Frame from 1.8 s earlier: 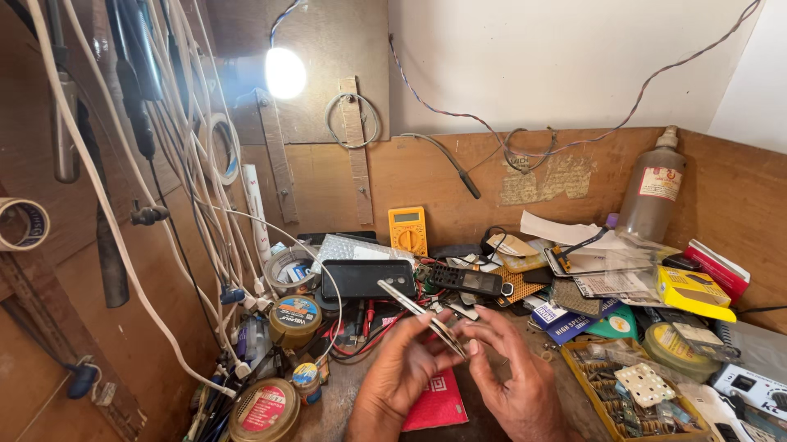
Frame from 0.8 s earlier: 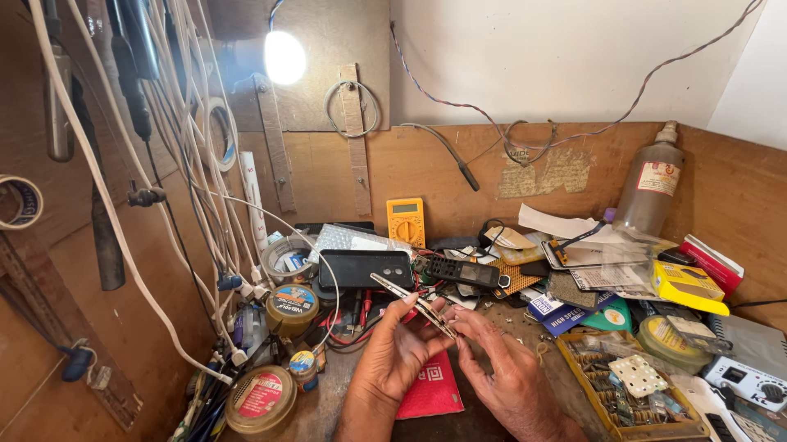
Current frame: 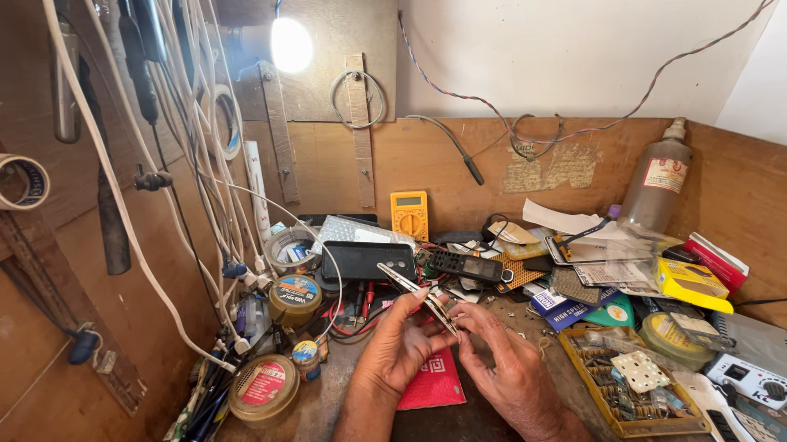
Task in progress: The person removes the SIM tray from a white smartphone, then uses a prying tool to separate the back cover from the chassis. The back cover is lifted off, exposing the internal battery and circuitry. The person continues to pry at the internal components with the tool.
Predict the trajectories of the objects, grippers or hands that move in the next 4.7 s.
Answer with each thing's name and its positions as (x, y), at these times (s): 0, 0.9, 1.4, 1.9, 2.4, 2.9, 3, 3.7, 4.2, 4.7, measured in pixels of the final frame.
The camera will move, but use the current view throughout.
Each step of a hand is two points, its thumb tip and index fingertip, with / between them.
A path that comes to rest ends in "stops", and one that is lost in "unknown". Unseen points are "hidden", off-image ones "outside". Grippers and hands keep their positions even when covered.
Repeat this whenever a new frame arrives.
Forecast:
smartphone chassis with battery: (418, 298) (424, 299) (428, 296) (434, 296) (432, 295) (413, 303) (413, 301) (421, 302) (436, 307) (436, 306)
white-gold phone back cover: (421, 296) (426, 296) (430, 294) (437, 294) (435, 293) (413, 300) (413, 298) (421, 301) (436, 306) (436, 305)
left hand: (419, 293)/(430, 287) (431, 301)/(443, 297) (444, 309)/(435, 287) (450, 313)/(439, 286) (447, 314)/(440, 288) (410, 291)/(423, 285) (401, 286)/(423, 282) (416, 293)/(424, 288) (440, 306)/(431, 291) (435, 301)/(421, 286)
right hand: (462, 341)/(465, 302) (470, 332)/(468, 304) (466, 337)/(473, 305) (466, 337)/(478, 299) (465, 338)/(480, 295) (475, 322)/(485, 299) (473, 324)/(483, 301) (479, 322)/(487, 304) (486, 325)/(495, 304) (493, 324)/(496, 311)

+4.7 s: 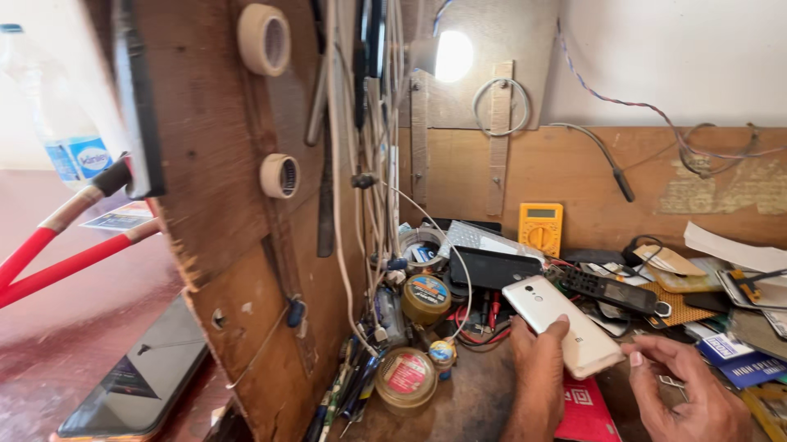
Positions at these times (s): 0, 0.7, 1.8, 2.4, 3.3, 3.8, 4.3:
smartphone chassis with battery: (562, 327) (563, 331) (543, 311) (546, 309) (525, 301) (528, 303) (533, 302)
white-gold phone back cover: (562, 325) (563, 330) (543, 311) (546, 308) (527, 300) (530, 302) (533, 301)
flat white and yellow prying blade: hidden hidden (510, 272) (627, 358) (611, 353) stops
left hand: (563, 320)/(544, 302) (547, 319)/(537, 309) (535, 315)/(537, 303) (533, 298)/(532, 287) (531, 287)/(512, 269) (536, 288)/(516, 268) (542, 292)/(521, 269)
right hand: (638, 356)/(643, 343) (551, 362)/(525, 322) (559, 297)/(567, 280) (628, 326)/(619, 316) (585, 346)/(586, 331) (583, 349)/(582, 334) (582, 351)/(574, 345)

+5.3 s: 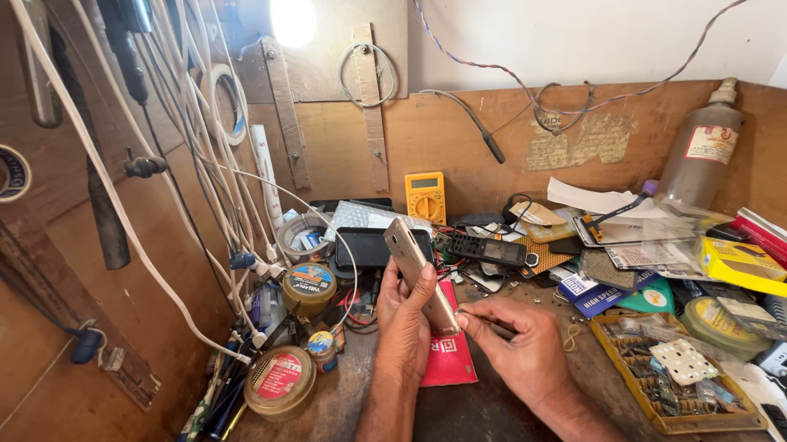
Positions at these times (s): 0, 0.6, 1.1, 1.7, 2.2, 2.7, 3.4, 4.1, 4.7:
smartphone chassis with battery: (422, 277) (421, 278) (422, 283) (422, 285) (428, 288) (433, 292) (448, 286) (437, 292) (425, 286)
white-gold phone back cover: (422, 276) (421, 277) (424, 282) (423, 284) (430, 286) (434, 291) (448, 285) (437, 289) (427, 284)
flat white and yellow prying blade: (492, 325) (484, 332) (505, 317) (500, 322) (480, 339) stops
left hand: (428, 269)/(409, 245) (433, 270)/(408, 245) (434, 273)/(413, 252) (426, 276)/(414, 254) (435, 279)/(419, 254) (442, 287)/(421, 256) (402, 268)/(417, 253) (407, 275)/(444, 265) (419, 274)/(415, 257)
right hand: (463, 322)/(464, 310) (467, 323)/(468, 307) (483, 303)/(489, 292) (493, 314)/(502, 304) (496, 322)/(500, 312) (488, 315)/(496, 304) (504, 298)/(488, 293) (478, 311)/(484, 304) (457, 333)/(456, 318)

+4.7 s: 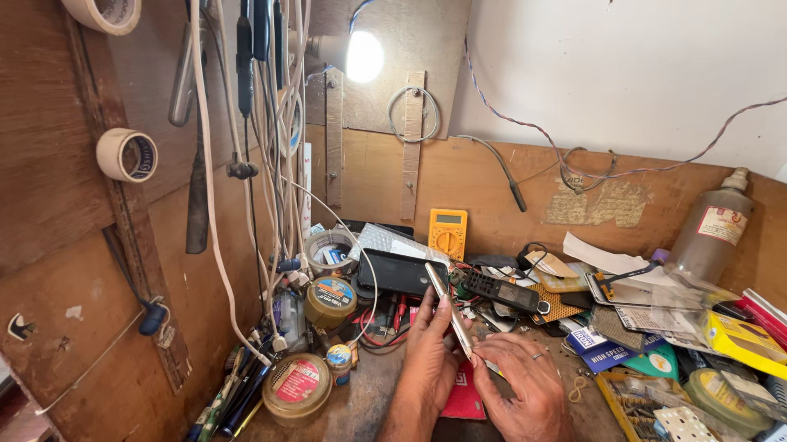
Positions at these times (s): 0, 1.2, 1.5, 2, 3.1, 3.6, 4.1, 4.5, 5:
smartphone chassis with battery: (450, 313) (467, 308) (460, 310) (459, 303) (470, 313) (471, 315) (467, 321) stops
white-gold phone back cover: (453, 312) (470, 306) (464, 308) (464, 300) (478, 302) (490, 297) (507, 299) (518, 291) (524, 287)
left hand: (444, 301)/(439, 285) (484, 323)/(455, 286) (474, 321)/(448, 282) (477, 325)/(447, 280) (479, 327)/(451, 279) (480, 327)/(456, 279) (456, 307)/(464, 290) (459, 310)/(469, 291) (463, 311)/(472, 293)
right hand: (479, 363)/(481, 348) (498, 350)/(515, 304) (495, 346)/(506, 316) (489, 343)/(491, 335) (503, 337)/(501, 319) (521, 329)/(511, 316) (546, 325)/(526, 335) (561, 323)/(528, 337) (572, 322)/(533, 329)

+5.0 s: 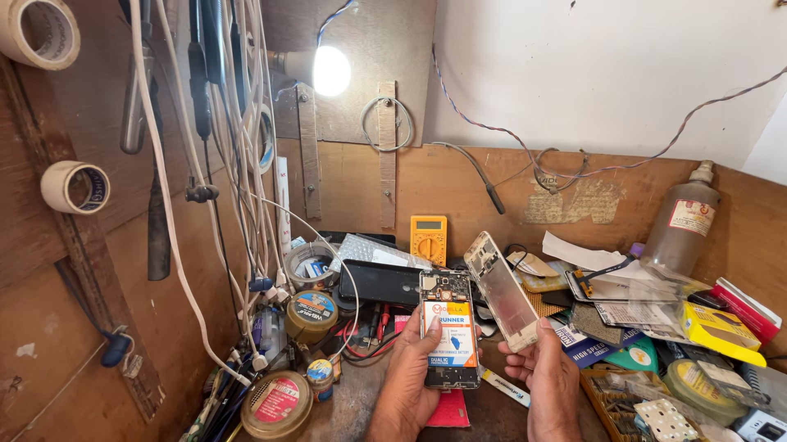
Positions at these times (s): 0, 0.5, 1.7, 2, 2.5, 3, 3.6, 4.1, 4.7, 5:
smartphone chassis with battery: (448, 329) (448, 329) (445, 330) (443, 329) (443, 327) (444, 324) (432, 319) (437, 361) (447, 366) (450, 368)
white-gold phone back cover: (502, 291) (541, 297) (545, 299) (542, 300) (552, 300) stops
left hand: (440, 319)/(449, 300) (439, 319)/(449, 300) (420, 308)/(448, 303) (397, 307)/(445, 301) (396, 308)/(444, 301) (410, 310)/(446, 301) (435, 316)/(432, 302) (436, 354)/(416, 333) (473, 427)/(434, 346) (481, 430)/(431, 356)
right hand: (549, 323)/(513, 332) (578, 328)/(533, 330) (544, 336)/(568, 329) (540, 337)/(564, 335) (499, 343)/(501, 342) (507, 339)/(511, 337) (517, 360)/(507, 347) (513, 360)/(507, 352) (485, 367)/(493, 348) (492, 377)/(499, 362)

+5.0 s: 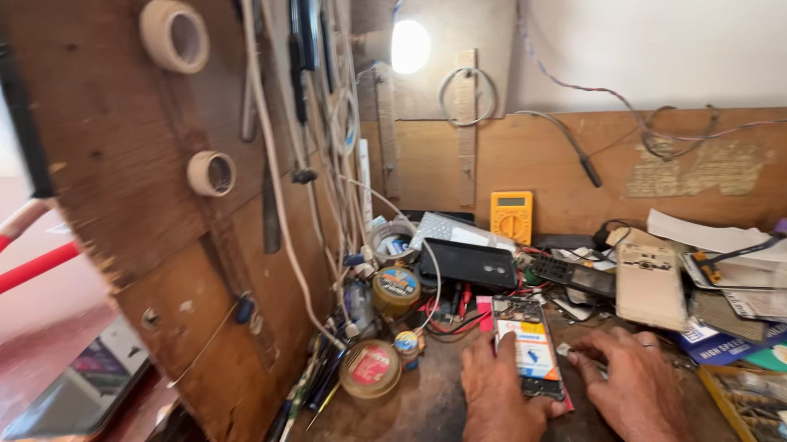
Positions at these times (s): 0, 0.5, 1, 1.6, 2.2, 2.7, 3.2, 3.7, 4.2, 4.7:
smartphone chassis with battery: (528, 347) (527, 341) (527, 341) (527, 341) (527, 341) (527, 341) (527, 341) (527, 341) (527, 341) (546, 341)
yellow-green screwdriver: (322, 406) (322, 406) (322, 406) (340, 401) (355, 396) (354, 393) (307, 402) (600, 332) (611, 321) (579, 326)
left hand: (562, 411)/(506, 334) (464, 394)/(441, 362) (339, 408)/(317, 403) (344, 418)/(330, 392) (334, 421)/(326, 385) (319, 426)/(321, 404) (257, 381)/(269, 365) (541, 338)/(533, 328) (487, 339)/(476, 319) (485, 334)/(481, 320)
right hand: (574, 360)/(582, 345) (584, 349)/(588, 339) (577, 348)/(580, 337) (572, 347)/(576, 336) (574, 343)/(579, 335) (575, 343)/(579, 336) (578, 333)/(580, 329) (592, 325)/(569, 317) (592, 317)/(583, 332) (528, 356)/(576, 322)

